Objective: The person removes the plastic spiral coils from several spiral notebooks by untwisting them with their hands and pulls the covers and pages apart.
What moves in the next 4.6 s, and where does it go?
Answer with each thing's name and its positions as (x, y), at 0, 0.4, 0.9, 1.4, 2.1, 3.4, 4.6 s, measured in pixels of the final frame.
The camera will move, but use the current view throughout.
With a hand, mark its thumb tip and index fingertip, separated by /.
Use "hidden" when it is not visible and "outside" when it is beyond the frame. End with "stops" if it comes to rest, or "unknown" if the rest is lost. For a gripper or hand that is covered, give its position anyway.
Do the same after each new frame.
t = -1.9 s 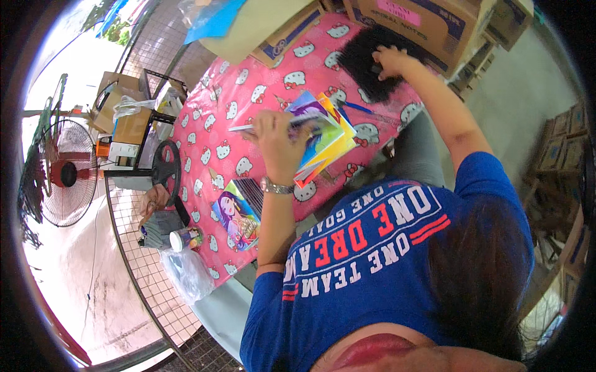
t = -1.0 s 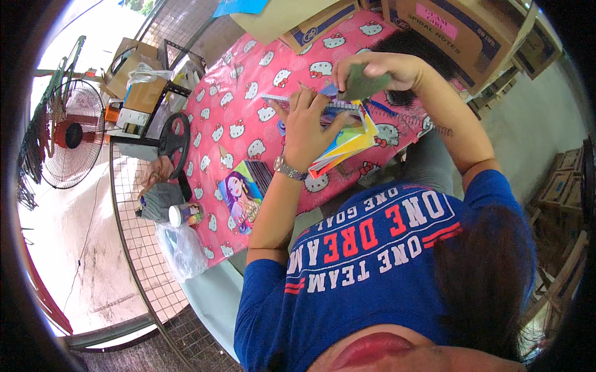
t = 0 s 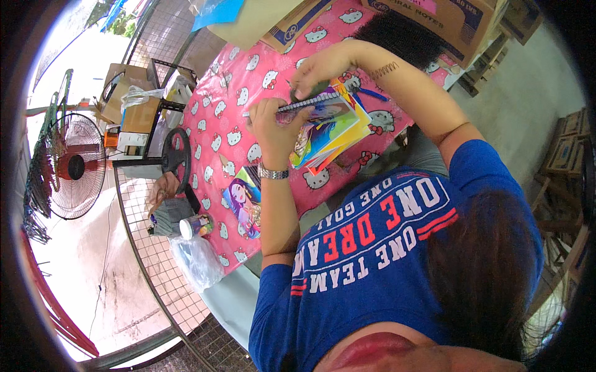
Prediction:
purple-haired girl notebook: (305, 111) (309, 113) (310, 116) (307, 115) (296, 89) (277, 114) (208, 222)
dark green rubbing pad: (309, 91) (296, 92) (293, 98) (278, 97) (405, 46) stops
blue-handled pliers: (369, 93) (369, 93) (369, 93) (363, 95) (359, 97) (324, 127) (367, 97)
black spiral coil: (338, 93) (332, 99) (319, 104) (310, 101) (278, 76) (273, 107) (217, 215)
left hand: (306, 113)/(285, 106) (302, 115)/(279, 109) (290, 117)/(268, 111) (277, 117)/(265, 114) (260, 118)/(260, 114) (244, 147)/(235, 142) (324, 322)/(342, 355)
right hand: (301, 95)/(297, 95) (288, 97)/(288, 101) (276, 97)/(270, 102) (268, 103)/(269, 105) (362, 99)/(361, 81) (330, 129)/(313, 107) (371, 99)/(369, 90)

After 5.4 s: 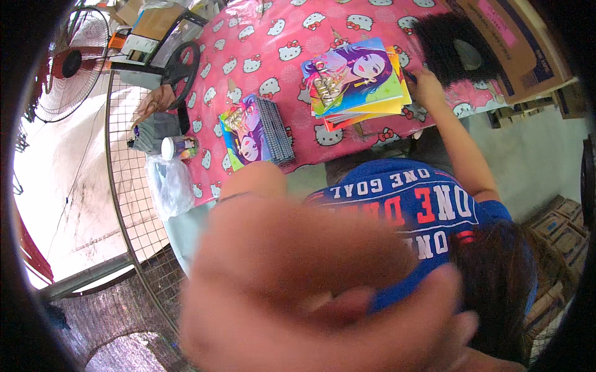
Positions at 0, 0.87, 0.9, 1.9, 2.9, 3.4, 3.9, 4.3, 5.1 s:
purple-haired girl notebook: (352, 77) (352, 77) (352, 77) (352, 77) (351, 80) (350, 77) (344, 82) (336, 84) (340, 75)
dark green rubbing pad: (468, 55) (468, 55) (468, 55) (468, 55) (468, 55) (468, 55) (468, 55) (468, 55) (453, 44)
black spiral coil: (262, 129) (261, 131) (261, 130) (305, 112) hidden hidden hidden hidden hidden
black spiral coil: hidden hidden hidden (434, 32) (416, 13) (405, 9) (414, 81) (416, 91) (417, 99)
left hand: (444, 345)/(449, 344) (243, 148)/(231, 140) (244, 147)/(231, 139) outside (350, 45)/(344, 42) (346, 43)/(344, 38) (350, 81)/(352, 71) (357, 84)/(353, 74) (380, 85)/(376, 71)
right hand: (412, 83)/(413, 75) (411, 53)/(416, 45) (411, 52)/(416, 44) (434, 26)/(425, 20) (416, 1)/outside (404, 2)/outside (407, 77)/(395, 64) (403, 85)/(394, 75) (451, 54)/(444, 42)

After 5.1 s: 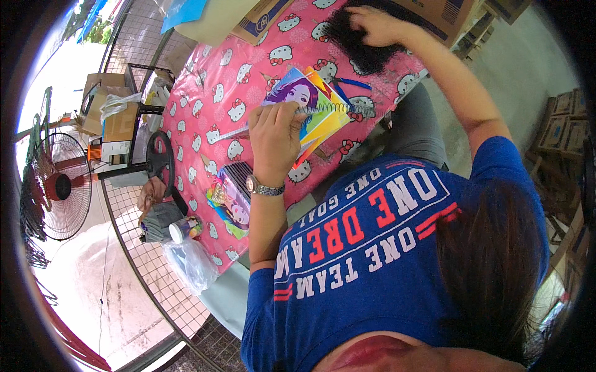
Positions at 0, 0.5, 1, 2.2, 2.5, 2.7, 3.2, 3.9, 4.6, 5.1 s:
purple-haired girl notebook: (265, 127) (266, 129) (270, 119) (278, 111) (285, 109) (288, 107) (287, 107) (273, 92) (272, 90) (271, 88)
dark green rubbing pad: (365, 28) (310, 96) (290, 94) (270, 80) (276, 90) (272, 88) (257, 102) (367, 22) (372, 23) (372, 23)
blue-handled pliers: (346, 85) (346, 85) (346, 85) (346, 85) (346, 85) (346, 85) (346, 85) (346, 85) (285, 127) (271, 132)
black spiral coil: (343, 109) (327, 112) (325, 107) (312, 92) (311, 94) (311, 92) (299, 92) (257, 82) stops
left hand: (304, 116)/(294, 106) (304, 124)/(279, 119) (296, 118)/(276, 110) (282, 113)/(257, 111) (283, 112)/(257, 111) (283, 112)/(257, 109) (266, 117)/(249, 115) (246, 120)/(239, 115) (250, 118)/(244, 115) (251, 129)/(245, 116)
right hand: (367, 39)/(355, 32) (319, 99)/(305, 92) (295, 94)/(286, 97) (264, 96)/(261, 98) (274, 93)/(272, 92) (266, 91)/(260, 96) (254, 98)/(252, 101) (358, 28)/(362, 10) (309, 140)/(286, 107) (290, 146)/(272, 119)

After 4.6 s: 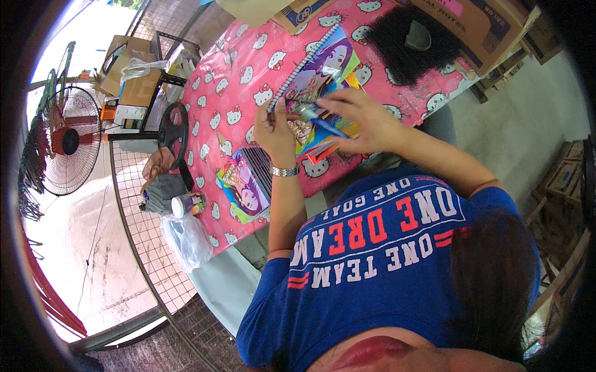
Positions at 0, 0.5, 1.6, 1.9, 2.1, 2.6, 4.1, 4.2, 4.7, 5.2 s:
purple-haired girl notebook: (315, 79) (314, 77) (241, 187) stops
purple-haired girl notebook: (321, 113) (321, 113) (321, 113) (321, 113) (321, 113) (308, 101) (294, 117) stops
blue-handled pliers: (319, 119) (304, 121) (375, 85) stops
black spiral coil: (302, 64) (300, 65) (255, 177) (251, 177) (251, 177) hidden hidden hidden hidden hidden
black spiral coil: hidden hidden hidden (377, 37) (355, 33) (381, 59) (363, 104) (363, 103) (369, 104) (374, 105)
left hand: (281, 103)/(275, 99) (280, 114)/(276, 100) (239, 216)/(235, 217) (232, 184)/(226, 181) (292, 95)/(289, 88) (297, 82)/(294, 72) (320, 110)/(315, 101) (320, 111)/(315, 100) (326, 105)/(321, 90) (326, 110)/(322, 97)
right hand: (339, 137)/(324, 99) (320, 139)/(307, 108) (382, 57)/(386, 52) (379, 46)/(379, 32) (365, 33)/(359, 23) (386, 74)/(374, 62) (348, 96)/(322, 92) (349, 99)/(325, 95) (339, 105)/(331, 92) (340, 66)/(333, 53)

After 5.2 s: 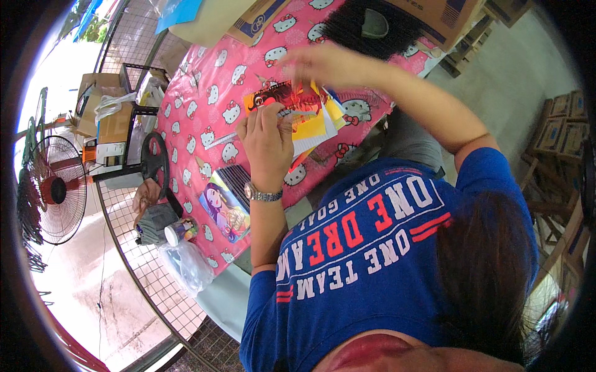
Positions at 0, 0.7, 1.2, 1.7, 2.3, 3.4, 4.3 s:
purple-haired girl notebook: (259, 129) (261, 124) (263, 119) (264, 116) (276, 113) (289, 108) (273, 95)
dark green rubbing pad: (374, 24) (292, 93) (294, 88) (286, 93) (272, 95) (253, 97) (371, 28)
blue-handled pliers: (333, 95) (333, 95) (333, 95) (333, 95) (333, 95) hidden (336, 83)
black spiral coil: (335, 104) (324, 112) (326, 107) (321, 101) (311, 98) (293, 92) (249, 88)
left hand: (287, 118)/(281, 107) (298, 122)/(274, 115) (292, 117)/(267, 107) (289, 117)/(263, 110) (281, 117)/(254, 113) (258, 116)/(242, 114) (241, 123)/(236, 121)
right hand: (295, 71)/(287, 59) (303, 91)/(286, 93) (292, 94)/(281, 95) (289, 95)/(277, 89) (274, 93)/(276, 94) (255, 95)/(250, 99) (341, 92)/(337, 75)

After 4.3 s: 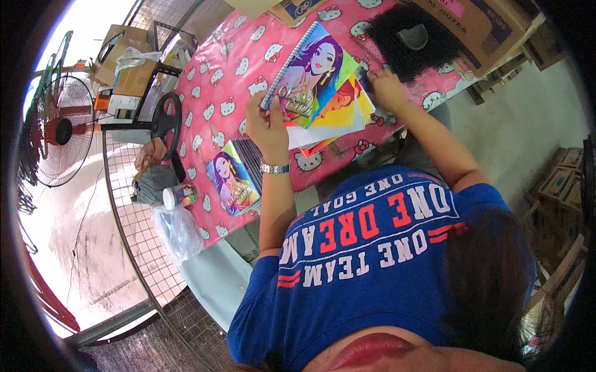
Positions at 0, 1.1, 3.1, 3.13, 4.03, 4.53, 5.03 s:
purple-haired girl notebook: (310, 77) (323, 76) (232, 178) stops
orange Glam Girl notebook: (331, 102) (331, 102) (331, 102) (309, 100) (313, 95) stops
blue-handled pliers: (367, 82) (310, 126) hidden hidden hidden (376, 84) hidden
black spiral coil: (290, 64) (308, 69) (247, 170) stops
black spiral coil: hidden hidden hidden hidden (332, 85) (394, 75) (379, 81)
left hand: (272, 96)/(267, 94) (285, 116)/(281, 102) (230, 135)/(220, 129) (235, 129)/(226, 122) (281, 112)/(248, 109) (327, 82)/(325, 78) (330, 93)/(323, 87)
right hand: (370, 91)/(370, 74) (330, 147)/(309, 115) (346, 80)/(359, 55) (343, 90)/(358, 60) (343, 93)/(346, 70) (397, 82)/(389, 73) (360, 80)/(349, 69)

